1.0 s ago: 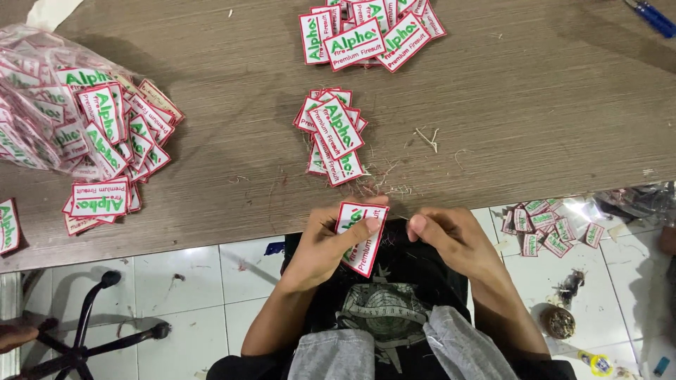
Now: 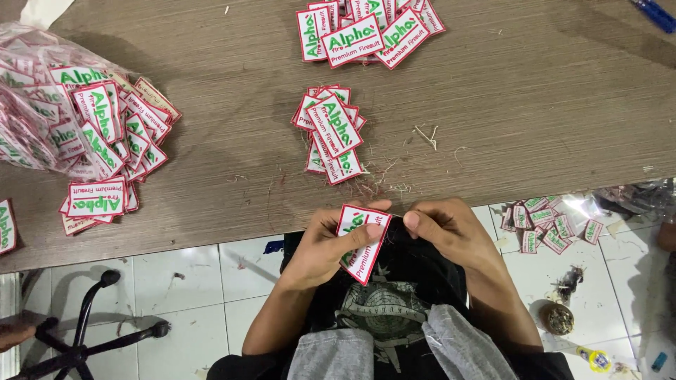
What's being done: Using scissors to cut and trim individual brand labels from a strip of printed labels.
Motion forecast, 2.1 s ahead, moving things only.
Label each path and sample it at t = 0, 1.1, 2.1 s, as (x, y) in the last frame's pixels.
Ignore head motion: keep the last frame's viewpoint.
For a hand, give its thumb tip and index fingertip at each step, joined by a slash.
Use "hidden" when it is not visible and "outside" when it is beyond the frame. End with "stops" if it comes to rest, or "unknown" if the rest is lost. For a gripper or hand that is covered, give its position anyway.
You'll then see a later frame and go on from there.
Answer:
red-bordered white Alpha label: (361, 242) (393, 209) (384, 196)
small yellow thread scissors: hidden (458, 191) (439, 192)
left hand: (383, 225)/(385, 226) (387, 244)/(385, 227) (383, 238)/(380, 238)
right hand: (408, 210)/(413, 240) (425, 189)/(427, 197) (395, 186)/(403, 203)

